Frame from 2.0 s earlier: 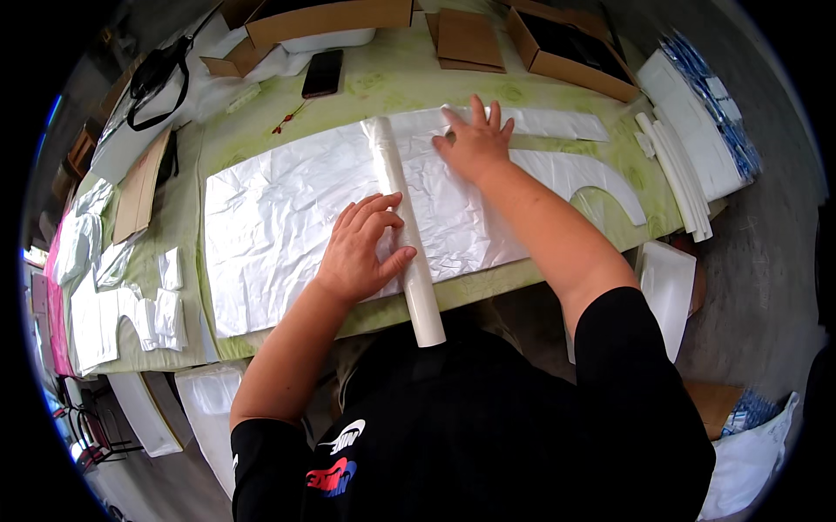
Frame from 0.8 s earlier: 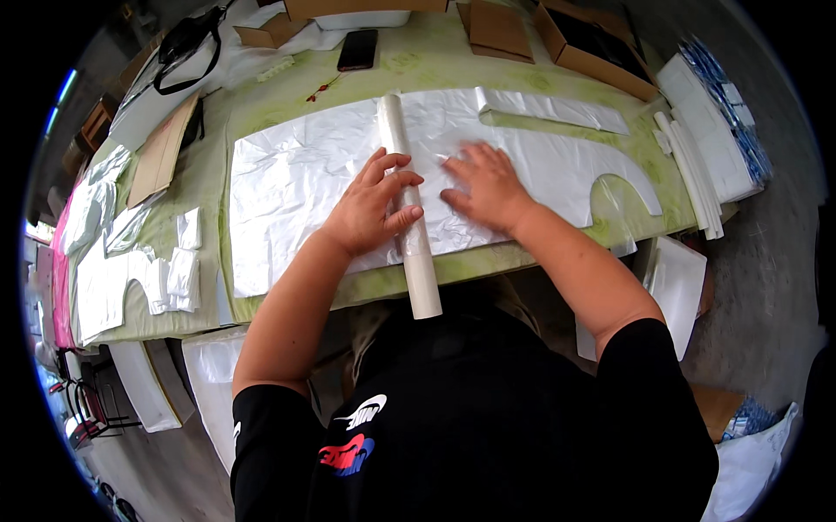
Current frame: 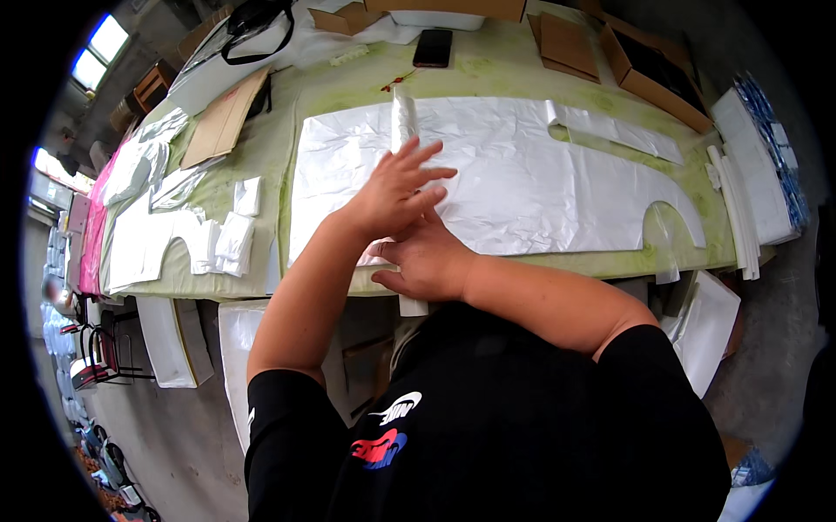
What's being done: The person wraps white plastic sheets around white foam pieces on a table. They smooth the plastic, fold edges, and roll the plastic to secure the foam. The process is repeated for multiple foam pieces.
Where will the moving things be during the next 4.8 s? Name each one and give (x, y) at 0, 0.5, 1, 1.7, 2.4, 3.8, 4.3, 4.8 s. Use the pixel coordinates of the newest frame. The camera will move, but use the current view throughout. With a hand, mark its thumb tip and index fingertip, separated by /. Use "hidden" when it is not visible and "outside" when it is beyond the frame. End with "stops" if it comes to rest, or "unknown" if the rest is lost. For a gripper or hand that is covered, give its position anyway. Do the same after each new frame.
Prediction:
white foam tube: (408, 202) (340, 206) (292, 205) (477, 198) (507, 216) (526, 184) (551, 151) (551, 151)
white plastic sheet: (404, 185) (340, 186) (295, 194) (464, 187) (489, 198) (516, 242) (527, 235) (513, 260)
left hand: (432, 194)/(441, 174) (372, 217)/(358, 170) (316, 207)/(275, 171) (469, 158)/(455, 128) (430, 120)/(422, 116) (503, 291)/(539, 248) (515, 294)/(551, 293) (499, 289)/(505, 211)
right hand: (381, 276)/(375, 251) (419, 324)/(410, 316) (438, 319)/(433, 312) (490, 267)/(490, 209) (538, 293)/(537, 234) (585, 215)/(579, 178) (562, 246)/(545, 209) (529, 267)/(504, 237)

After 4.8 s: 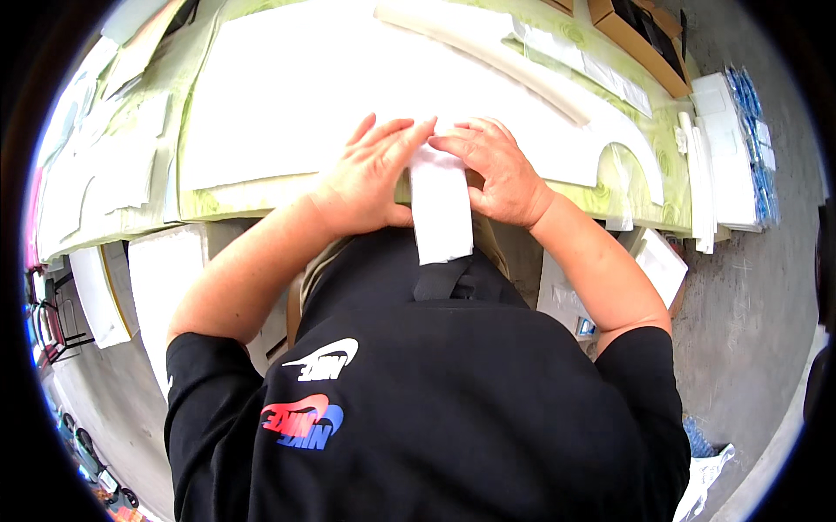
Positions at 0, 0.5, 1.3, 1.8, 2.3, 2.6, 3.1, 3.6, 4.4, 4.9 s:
white plastic sheet: (439, 176) (437, 138) (442, 136) (442, 146) (443, 168) (431, 168) (438, 152) (440, 135) (441, 133) (380, 215)
left hand: (420, 209)/(433, 117) (418, 171)/(417, 97) (450, 176)/(441, 102) (440, 195)/(443, 117) (430, 191)/(451, 137) (422, 186)/(449, 141) (419, 164)/(424, 143) (418, 135)/(407, 134) (385, 228)/(392, 211) (366, 202)/(376, 190)
right hand: (458, 187)/(430, 149) (448, 148)/(445, 141) (453, 128)/(462, 133) (455, 168)/(468, 172) (463, 199)/(451, 182) (435, 203)/(426, 185) (458, 165)/(463, 156) (458, 134)/(468, 142) (451, 152)/(457, 112) (390, 196)/(385, 160)

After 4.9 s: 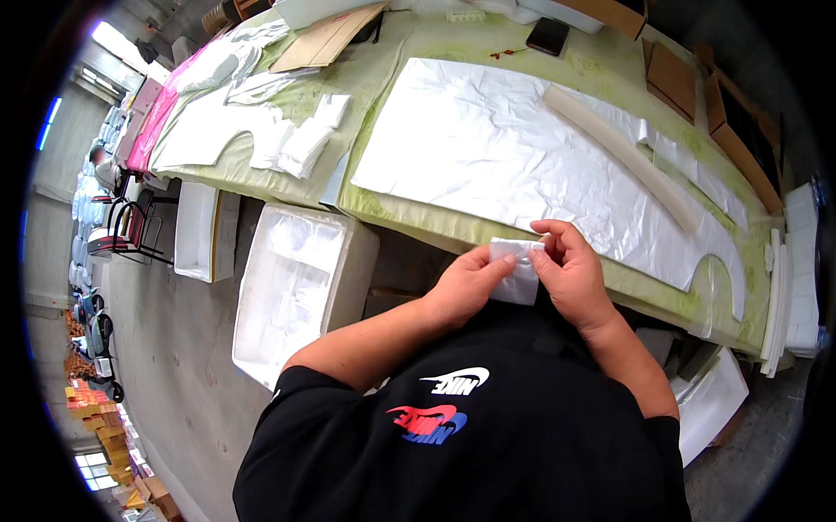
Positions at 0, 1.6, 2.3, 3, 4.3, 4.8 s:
white foam tube: (630, 154) (630, 154) (622, 158) (630, 193) (619, 204) (621, 204)
white plastic sheet: (516, 270) (314, 112) (315, 113) hidden hidden hidden
white plastic sheet: (549, 170) (549, 170) (549, 170) (549, 170) (549, 170) (548, 192)
left hand: (508, 255)/(517, 249) (297, 111)/(290, 92) (381, 91)/(332, 84) (329, 99)/(295, 92) (613, 230)/(629, 198) (659, 266)/(658, 253)
right hand: (531, 256)/(535, 226) (535, 238)/(537, 225) (664, 237)/(672, 205) (613, 274)/(635, 235) (732, 246)/(747, 238) (647, 324)/(657, 313)

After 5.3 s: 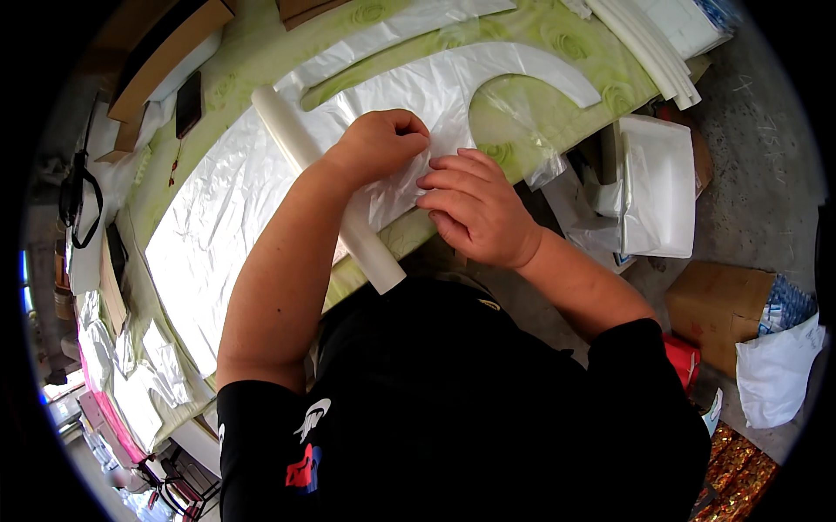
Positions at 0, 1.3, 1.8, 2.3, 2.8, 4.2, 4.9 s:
white foam tube: (324, 187) (324, 187) (324, 187) (324, 187) (324, 187) (321, 182) (296, 198)
white plastic sheet: (313, 205) (318, 199) (317, 188) (334, 189) (333, 177) (345, 175) (338, 163)
left hand: (420, 143)/(419, 145) (409, 118)/(410, 126) (416, 118)/(411, 120) (309, 91)/(304, 84) (405, 124)/(372, 87) (313, 197)/(292, 155) (308, 203)/(296, 152)
right hand: (439, 214)/(430, 200) (477, 158)/(473, 125) (436, 70)/(442, 24) (471, 64)/(485, 26) (417, 88)/(402, 42) (460, 52)/(459, 35) (330, 264)/(312, 247)

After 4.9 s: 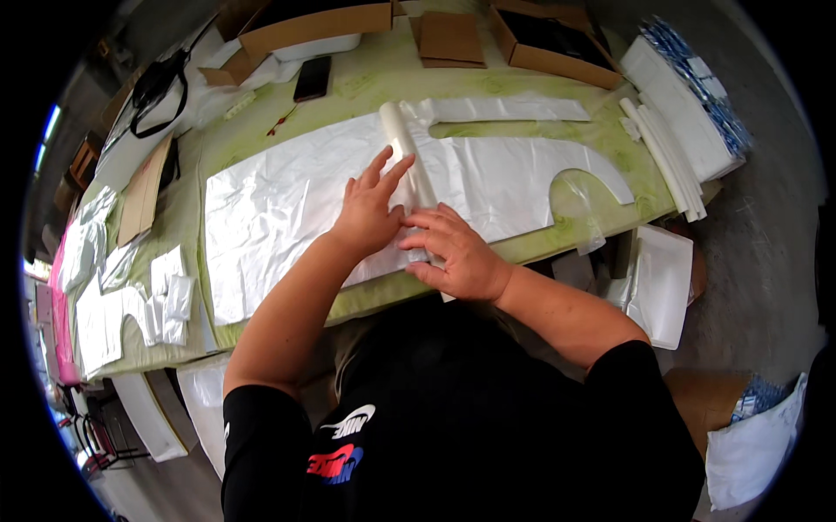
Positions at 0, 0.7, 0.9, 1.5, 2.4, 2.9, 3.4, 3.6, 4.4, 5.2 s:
white foam tube: (418, 196) (371, 210) (360, 215) (321, 226) (215, 261) (298, 236) (384, 221) (403, 220) (432, 239) (550, 336)
white plastic sheet: (411, 196) (373, 205) (361, 206) (332, 211) (218, 250) (296, 222) (374, 214) (389, 213) (413, 224) (412, 210)
left hand: (402, 211)/(413, 165) (375, 244)/(380, 207) (364, 245)/(369, 216) (362, 226)/(372, 207) (244, 273)/(204, 241) (303, 228)/(263, 192) (376, 198)/(373, 163) (366, 161)/(359, 144) (338, 149)/(336, 150) (363, 157)/(341, 130)
right hand: (418, 261)/(411, 241) (405, 146)/(421, 117) (354, 216)/(353, 170) (342, 282)/(331, 268) (389, 312)/(377, 307) (369, 301)/(351, 258) (416, 296)/(398, 234) (443, 301)/(424, 236) (482, 319)/(470, 250) (598, 384)/(594, 358)

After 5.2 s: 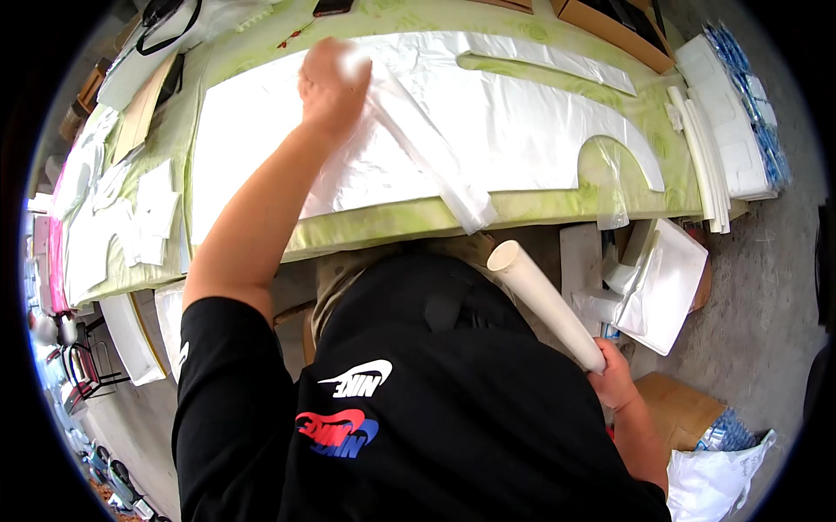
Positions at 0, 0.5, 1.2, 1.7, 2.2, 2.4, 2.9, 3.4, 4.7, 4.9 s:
white foam tube: (549, 308) (460, 137) (491, 88) (497, 96) stops
white plastic sheet: (425, 141) (437, 177) (433, 164) (443, 186) (450, 193) (447, 192) (444, 153) (443, 161) (430, 148) (433, 148)
left hand: (379, 76)/(360, 46) (433, 238)/(467, 193) (433, 232)/(456, 161) (427, 229)/(449, 163) (431, 225)/(455, 161) (436, 227)/(454, 164) (443, 223)/(447, 164) (414, 137)/(424, 103) (421, 175)/(411, 144) (441, 176)/(427, 120)
right hand: (585, 370)/(587, 342) (541, 193)/(546, 157) (539, 153)/(542, 113) (487, 222)/(458, 204) (475, 219)/(456, 212) (474, 227)/(469, 221) (468, 208)/(465, 197) (464, 215)/(465, 208) (427, 133)/(445, 138) (431, 134)/(448, 126)

